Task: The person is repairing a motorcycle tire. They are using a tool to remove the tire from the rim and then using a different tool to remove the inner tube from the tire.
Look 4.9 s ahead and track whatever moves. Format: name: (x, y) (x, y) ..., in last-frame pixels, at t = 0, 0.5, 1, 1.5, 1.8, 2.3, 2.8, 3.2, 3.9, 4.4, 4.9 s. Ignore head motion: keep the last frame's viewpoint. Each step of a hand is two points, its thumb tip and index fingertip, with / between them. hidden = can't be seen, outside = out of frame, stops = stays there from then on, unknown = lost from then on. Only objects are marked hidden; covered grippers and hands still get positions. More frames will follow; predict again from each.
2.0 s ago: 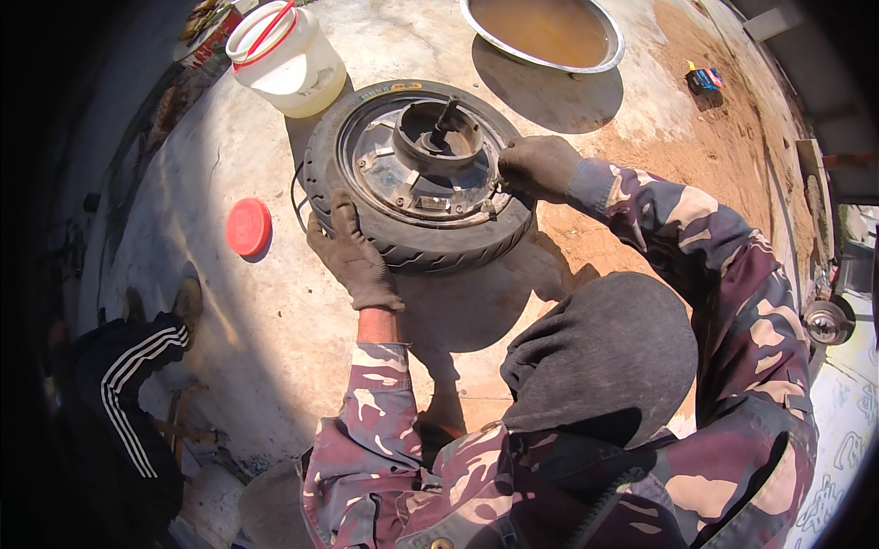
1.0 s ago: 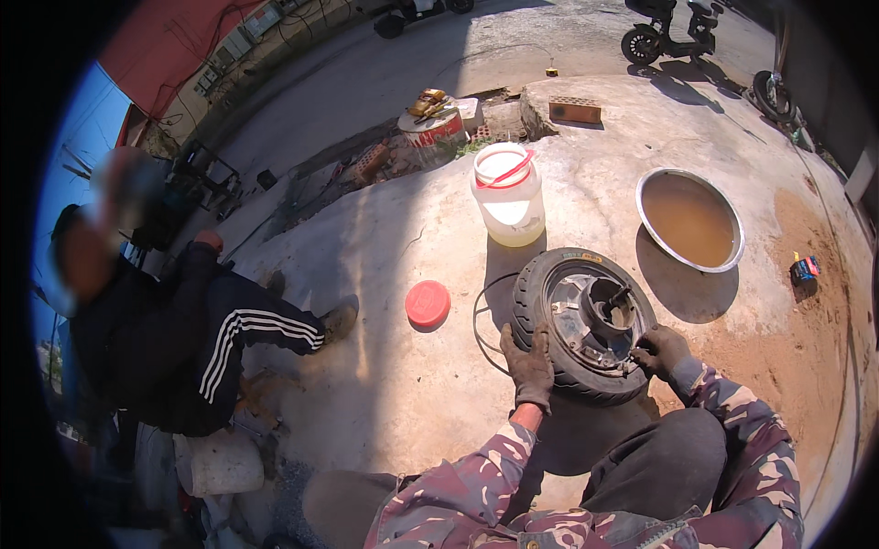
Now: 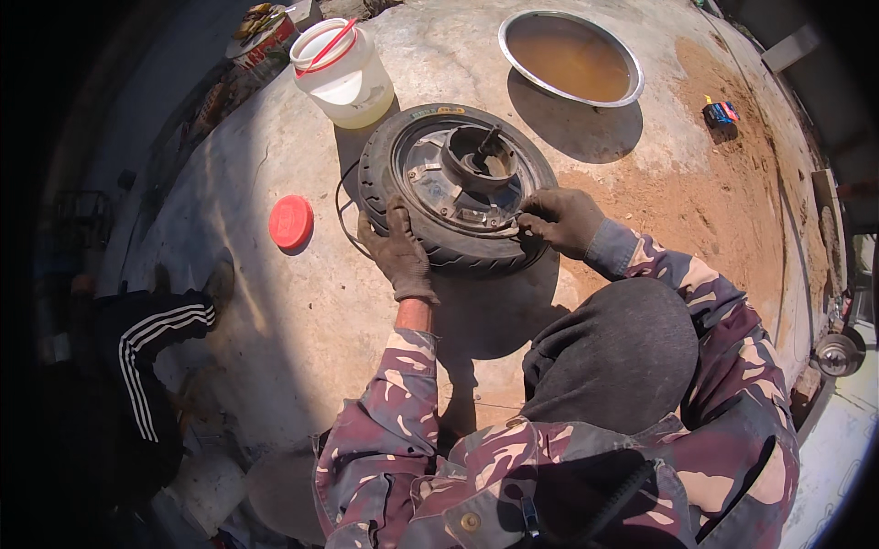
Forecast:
left hand: (399, 227)/(393, 197) (405, 230)/(396, 198) (407, 230)/(396, 197) (407, 223)/(400, 197) (416, 232)/(410, 204) (403, 188)/(385, 171) (406, 201)/(377, 206) (418, 199)/(378, 212) (414, 181)/(370, 196) (405, 170)/(369, 184) (403, 167)/(366, 184)
right hand: (525, 224)/(526, 215) (504, 228)/(510, 219) (501, 224)/(509, 216) (503, 222)/(513, 218) (506, 228)/(518, 224) (509, 231)/(520, 229) (529, 222)/(537, 217) (533, 216)/(543, 215) (537, 214)/(547, 212) (543, 219)/(551, 217) (539, 224)/(547, 221)

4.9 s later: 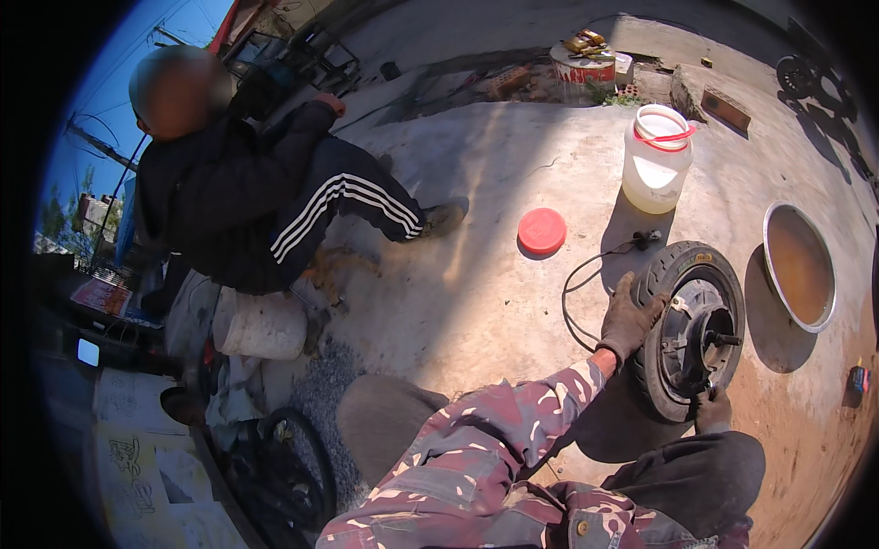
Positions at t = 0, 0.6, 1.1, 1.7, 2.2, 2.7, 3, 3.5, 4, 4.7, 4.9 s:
black scooter tire with metal hub motor: (688, 331) (676, 328) (675, 329) (674, 329) (672, 320) (677, 318) stops
left hand: (664, 297)/(627, 276) (637, 308)/(653, 296) (638, 309)/(655, 300) (635, 314)/(654, 301) (633, 322)/(643, 310) (641, 290)/(642, 278) (632, 302)/(653, 289) (631, 298)/(654, 279) stops
right hand: (699, 393)/(704, 394) (693, 393)/(695, 399) (692, 393)/(695, 400) (692, 392)/(693, 399) (705, 370)/(710, 372) (715, 359)/(721, 368) (715, 361)/(720, 371) (717, 364)/(720, 371) (696, 379)/(698, 376) stops

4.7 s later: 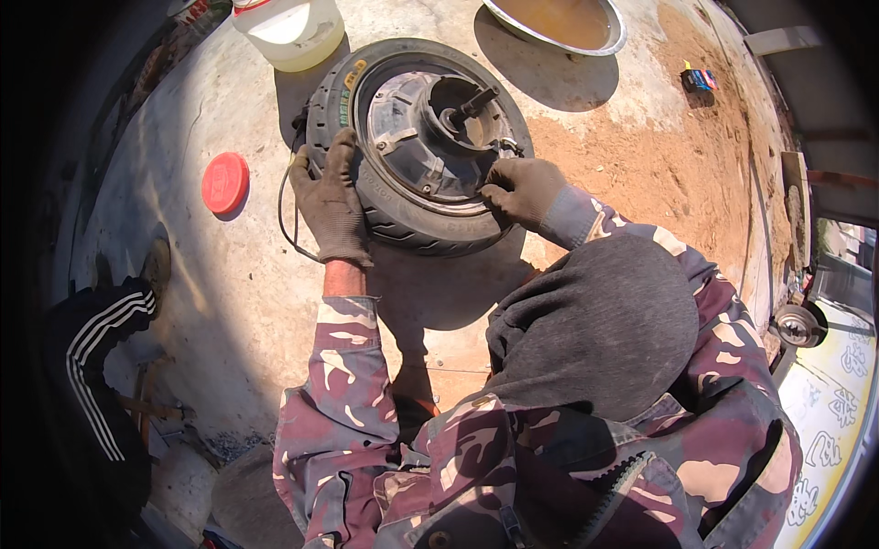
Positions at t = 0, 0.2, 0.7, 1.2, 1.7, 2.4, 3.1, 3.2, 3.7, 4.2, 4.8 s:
black scooter tire with metal hub motor: (419, 145) (418, 144) (417, 145) (413, 144) (414, 134) (412, 136) (417, 138) (419, 141) (443, 152) (473, 171) (473, 171)
left hand: (338, 174)/(346, 133) (339, 176)/(346, 133) (344, 170)/(349, 133) (359, 164)/(357, 144) (339, 170)/(339, 143) (346, 172)/(351, 136) (350, 167)/(349, 136) (350, 165)/(351, 137) (340, 149)/(340, 130) (238, 173)/(196, 149) (242, 230)/(213, 209)
right hand: (487, 190)/(494, 181) (486, 194)/(494, 183) (485, 192)/(499, 185) (492, 181)/(506, 177) (496, 147)/(510, 139) (497, 159)/(513, 151) (514, 151)/(523, 148) (518, 146)/(528, 146) outside outside outside

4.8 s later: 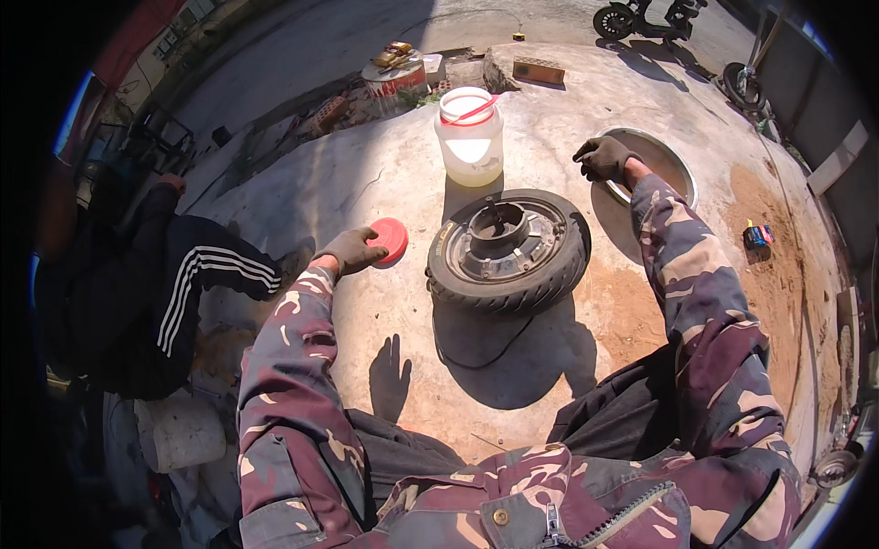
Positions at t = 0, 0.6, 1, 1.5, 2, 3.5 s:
left hand: (383, 250)/(369, 233) (390, 241)/(374, 221) (391, 245)/(377, 223) (371, 217)/(347, 179) (377, 256)/(361, 231) (372, 250)/(358, 236)

